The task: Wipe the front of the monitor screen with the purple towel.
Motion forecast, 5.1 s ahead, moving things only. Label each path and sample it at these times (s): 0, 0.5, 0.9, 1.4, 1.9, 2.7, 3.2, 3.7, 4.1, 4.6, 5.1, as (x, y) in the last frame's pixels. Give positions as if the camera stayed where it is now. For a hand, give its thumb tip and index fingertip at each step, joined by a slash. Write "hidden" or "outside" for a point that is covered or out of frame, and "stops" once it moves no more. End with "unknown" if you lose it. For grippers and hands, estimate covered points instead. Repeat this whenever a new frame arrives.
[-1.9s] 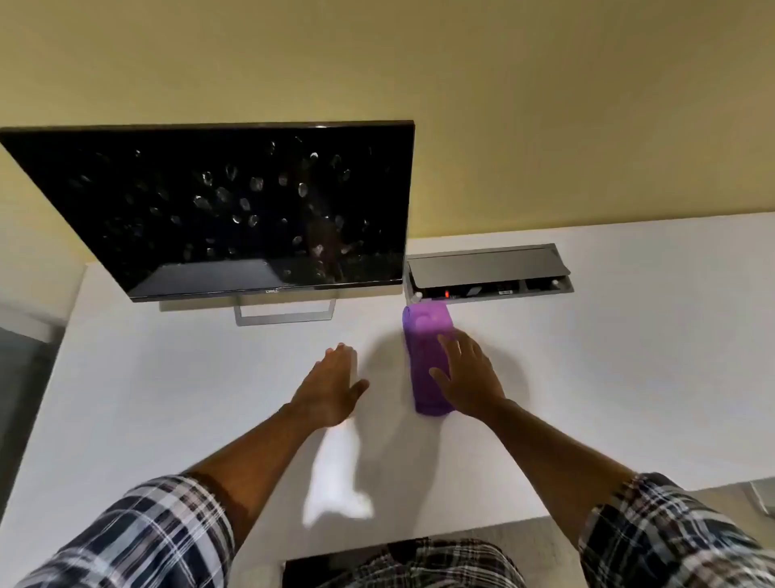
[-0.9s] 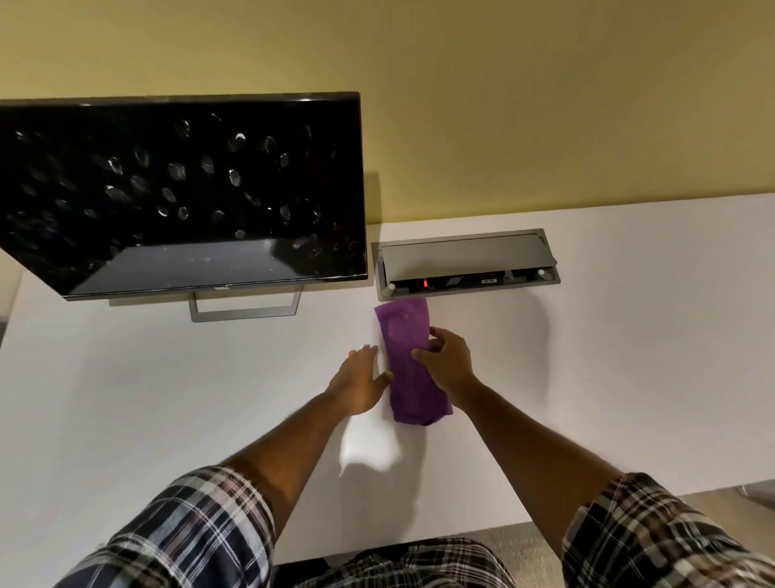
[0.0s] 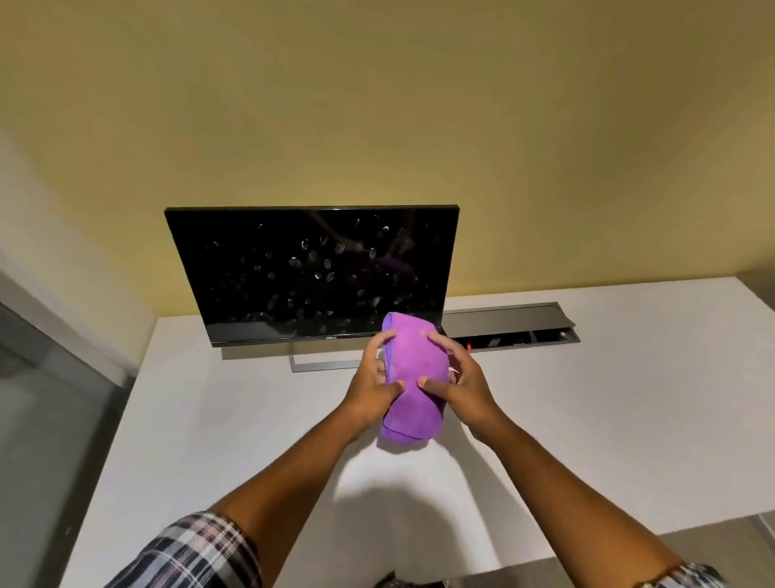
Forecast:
purple towel: (413, 377) (379, 377) (381, 357) (415, 341) (423, 308) (387, 296) (361, 288) (414, 281) (434, 249) (441, 222) (443, 221)
left hand: (406, 385)/(397, 337) (364, 389)/(364, 355) (366, 334)/(362, 327) (388, 348)/(395, 315) (400, 346)/(408, 309) (375, 304)/(366, 286) (359, 311)/(358, 305) (354, 270)/(361, 245) (329, 221)/(339, 183) (339, 229)/(348, 198) (331, 228)/(347, 198)
right hand: (418, 382)/(431, 335) (379, 388)/(383, 349) (378, 371)/(396, 309) (424, 344)/(425, 304) (441, 341)/(438, 287) (405, 314)/(412, 266) (369, 323)/(378, 284) (423, 305)/(434, 267) (441, 287)/(450, 238) (425, 250)/(449, 211) (433, 245)/(454, 208)

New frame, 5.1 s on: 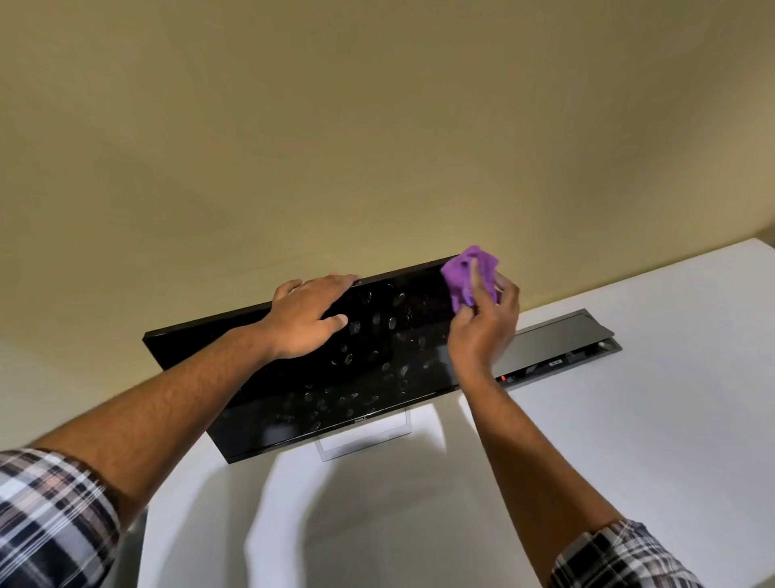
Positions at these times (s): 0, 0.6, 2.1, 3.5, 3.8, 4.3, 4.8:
purple towel: (469, 276) (472, 269) (429, 288) (438, 277) (394, 297) (446, 306) (453, 360)
left hand: (342, 313)/(353, 272) (345, 315)/(353, 269) (329, 319)/(352, 269) stops
right hand: (461, 303)/(479, 259) (464, 295)/(479, 256) (434, 311)/(437, 272) (434, 306)/(438, 261) (408, 325)/(389, 289) (450, 328)/(438, 303) (456, 365)/(451, 355)

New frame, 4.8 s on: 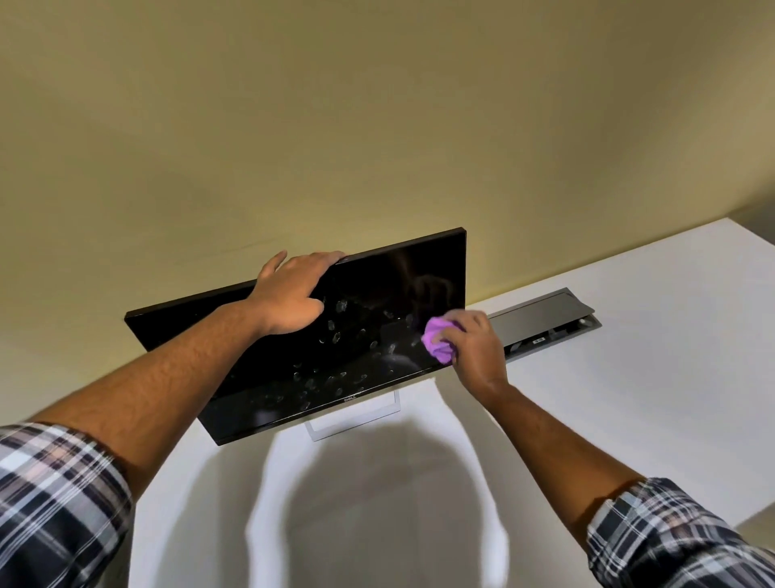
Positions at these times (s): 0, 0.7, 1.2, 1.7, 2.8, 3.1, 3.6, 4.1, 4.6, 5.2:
purple towel: (441, 338) (449, 316) (450, 361) (426, 378) (450, 367) (432, 381) (463, 364) (459, 369) (426, 380) (374, 403)
right hand: (443, 343)/(439, 333) (451, 347)/(446, 309) (445, 378)/(452, 354) (426, 396)/(420, 376) (440, 388)/(457, 358) (433, 392)/(435, 365) (463, 396)/(468, 356) (458, 401)/(462, 356) (427, 404)/(429, 369) (382, 424)/(375, 390)

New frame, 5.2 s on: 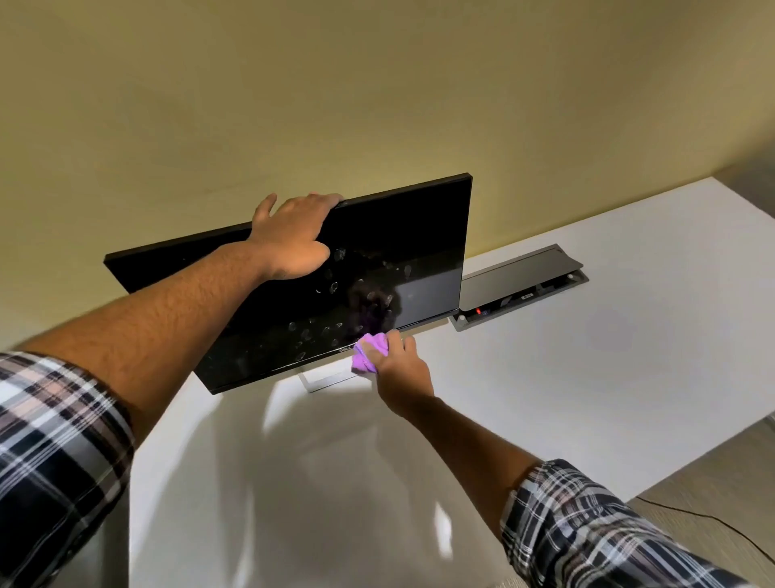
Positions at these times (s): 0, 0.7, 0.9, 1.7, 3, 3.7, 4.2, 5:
purple towel: (369, 353) (433, 311) (430, 306) (403, 269) (420, 192) (363, 207) (413, 200) (399, 193)
left hand: (317, 252)/(340, 195) (292, 234)/(289, 192) (283, 253)/(269, 202) (275, 249)/(273, 205) (268, 246)/(269, 202) (270, 249)/(270, 203) stops
right hand: (377, 373)/(370, 340) (435, 321)/(460, 307) (421, 303)/(448, 309) (417, 273)/(413, 266) (421, 238)/(435, 170) (371, 244)/(367, 180) (411, 233)/(407, 178) (408, 215)/(395, 176)

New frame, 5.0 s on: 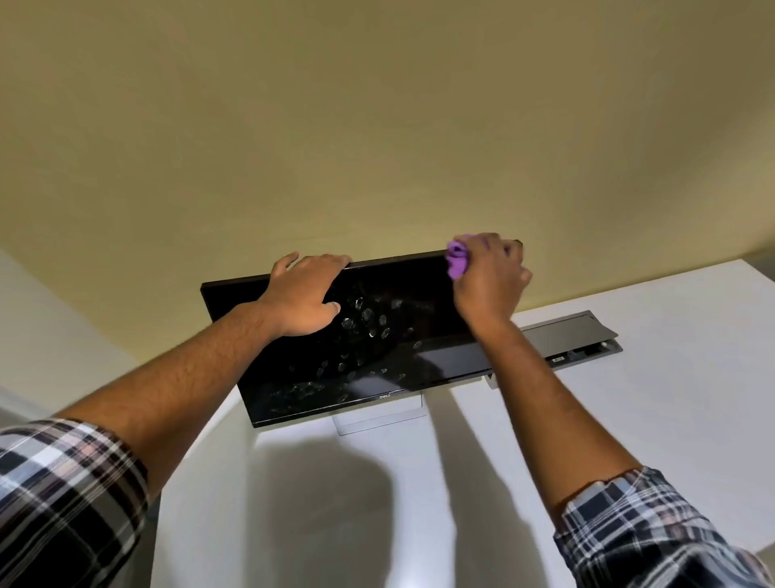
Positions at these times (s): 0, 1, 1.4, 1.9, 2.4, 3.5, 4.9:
purple towel: (461, 257) (458, 266) (452, 271) (494, 258) (409, 316) (360, 328) (420, 298)
left hand: (339, 301)/(348, 255) (338, 303)/(348, 256) (338, 303)/(347, 255) (339, 301)/(346, 253) (342, 298)/(345, 249) (315, 304)/(344, 257) (339, 314)/(348, 259)
right hand: (468, 277)/(459, 242) (457, 280)/(454, 248) (462, 285)/(448, 245) (500, 293)/(515, 233) (425, 333)/(407, 290) (368, 349)/(345, 326) (446, 324)/(439, 271)

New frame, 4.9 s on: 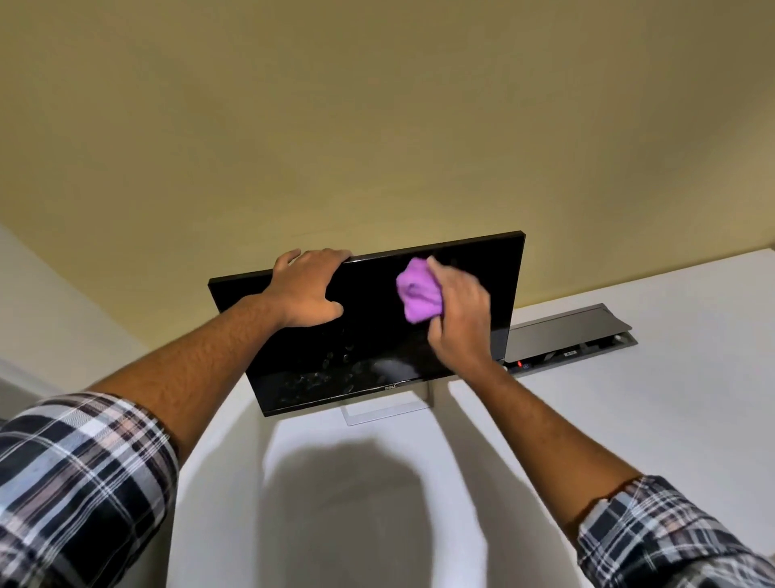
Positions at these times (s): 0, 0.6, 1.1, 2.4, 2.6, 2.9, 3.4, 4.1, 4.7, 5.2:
purple towel: (419, 290) (402, 362) (442, 283) (472, 349) (419, 365) (342, 395) (433, 369) (435, 374) (338, 409) (441, 353)
left hand: (339, 307)/(348, 252) (333, 306)/(348, 250) (333, 308)/(347, 252) (334, 311)/(349, 253) (334, 312)/(349, 253) (334, 313)/(349, 253) (333, 310)/(348, 251) (328, 313)/(350, 254) (327, 318)/(349, 256) (285, 284)/(281, 236)
right hand: (445, 316)/(437, 263) (411, 375)/(400, 344) (462, 319)/(449, 266) (457, 375)/(475, 343) (417, 394)/(421, 370) (357, 419)/(344, 387) (425, 385)/(428, 367) (431, 401)/(436, 377) (345, 417)/(342, 423) (435, 369)/(437, 348)

